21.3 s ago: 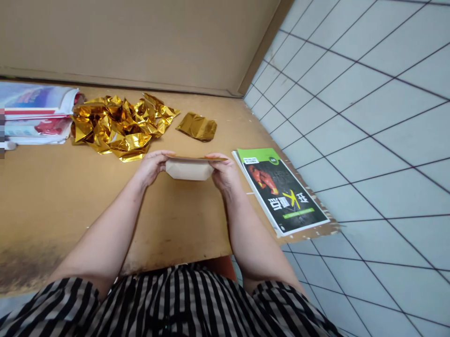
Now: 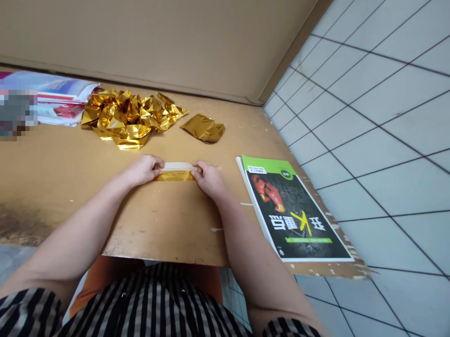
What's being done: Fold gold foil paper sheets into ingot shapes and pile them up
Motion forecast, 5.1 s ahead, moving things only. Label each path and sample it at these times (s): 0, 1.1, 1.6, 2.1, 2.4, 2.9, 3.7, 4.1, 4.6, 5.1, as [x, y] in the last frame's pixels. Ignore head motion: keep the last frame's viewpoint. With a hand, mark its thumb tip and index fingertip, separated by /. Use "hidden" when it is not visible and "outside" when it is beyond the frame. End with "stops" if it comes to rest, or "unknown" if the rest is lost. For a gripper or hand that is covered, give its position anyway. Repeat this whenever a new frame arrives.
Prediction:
gold foil paper sheet: [176, 171] [178, 163] [179, 164] [181, 159] [180, 159] [180, 159] [183, 162] stops
left hand: [159, 171]/[162, 171] [176, 186]/[178, 167] [165, 179]/[168, 163] [172, 179]/[175, 169] [166, 172]/[169, 170] [163, 165]/[165, 167] [169, 173]/[169, 177] [166, 169]/[167, 172] [165, 165]/[163, 168] [165, 165]/[162, 167]
right hand: [193, 171]/[189, 167] [171, 180]/[176, 163] [181, 178]/[189, 163] [173, 175]/[177, 161] [178, 175]/[181, 161] [183, 172]/[184, 162] [173, 174]/[170, 174] [176, 172]/[173, 174] [177, 171]/[175, 171] [174, 175]/[166, 170]

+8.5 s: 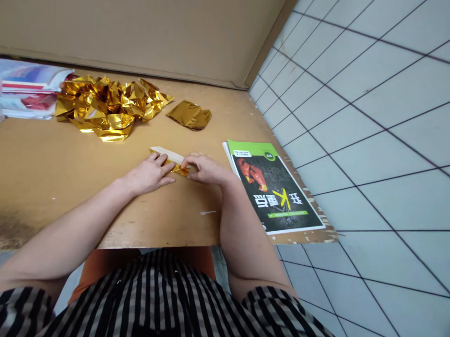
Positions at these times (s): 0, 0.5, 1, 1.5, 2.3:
left hand: [173, 179]/[174, 166] [172, 184]/[176, 167] [169, 187]/[176, 169] [168, 189]/[175, 171] [171, 185]/[175, 170]
right hand: [187, 175]/[180, 171] [184, 163]/[182, 167] [185, 163]/[183, 165] [176, 161]/[182, 160] [176, 160]/[179, 159]

